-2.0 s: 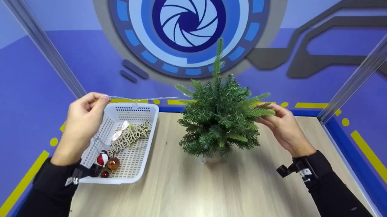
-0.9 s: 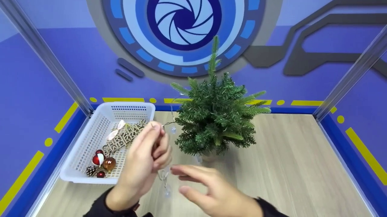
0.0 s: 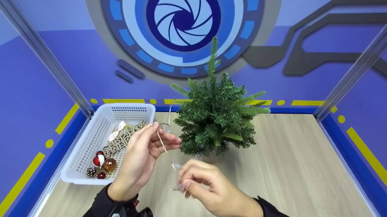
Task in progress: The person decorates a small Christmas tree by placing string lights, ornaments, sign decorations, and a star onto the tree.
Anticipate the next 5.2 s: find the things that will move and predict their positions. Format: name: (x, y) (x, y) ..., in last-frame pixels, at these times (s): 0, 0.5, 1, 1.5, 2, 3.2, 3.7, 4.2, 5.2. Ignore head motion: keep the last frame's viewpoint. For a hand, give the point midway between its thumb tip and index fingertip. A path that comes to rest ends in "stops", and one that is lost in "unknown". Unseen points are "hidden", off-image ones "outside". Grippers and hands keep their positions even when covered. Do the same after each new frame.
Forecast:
clear string lights: (163, 136) (172, 142) (183, 147) (204, 145) (215, 138) (224, 126) (224, 125) (224, 124) (226, 122)
left hand: (165, 131) (167, 126) (184, 139) (192, 146) (190, 137) (192, 132) (187, 126) stops
right hand: (187, 189) (187, 189) (204, 182) (237, 163) (268, 155) (287, 122) (285, 129) (286, 124) (303, 117)

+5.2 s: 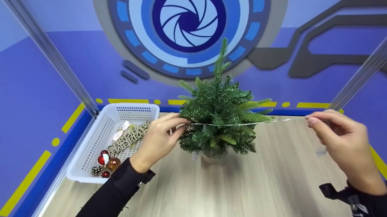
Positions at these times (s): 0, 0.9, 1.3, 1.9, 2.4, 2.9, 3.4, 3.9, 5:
clear string lights: (230, 125) (231, 125) (230, 126) (232, 126) (233, 126) (235, 126) (238, 126) (238, 125) (234, 127)
left hand: (191, 128) (190, 126) (190, 128) (186, 127) (199, 124) (224, 133) (231, 131) (230, 109) (197, 81)
right hand: (310, 122) (300, 134) (302, 135) (317, 127) (322, 125) (324, 122) (331, 110) (322, 107) (319, 102)

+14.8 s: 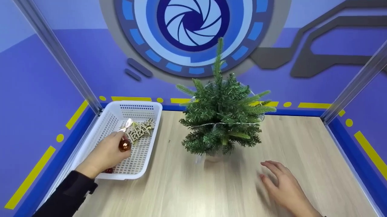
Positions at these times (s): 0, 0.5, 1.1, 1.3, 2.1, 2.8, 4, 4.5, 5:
shiny copper ball ornament: (125, 145) (152, 150) (204, 179) (207, 182) (208, 184) (220, 190) (231, 194) (223, 175) (223, 163)
left hand: (132, 149) (159, 153) (207, 182) (211, 185) (213, 188) (230, 187) (233, 183) (225, 168) (221, 160)
right hand: (262, 170) (255, 176) (222, 185) (220, 188) (230, 190) (230, 188) unknown

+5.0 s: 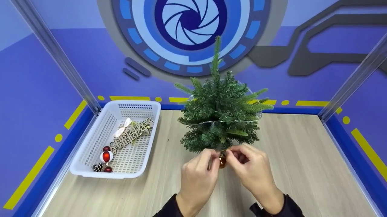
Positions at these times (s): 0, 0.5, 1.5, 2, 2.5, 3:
left hand: (220, 157) (221, 156) (227, 155) (226, 154) (215, 160) (145, 137)
right hand: (229, 154) (231, 154) (235, 153) (234, 153) (242, 157) (253, 160)

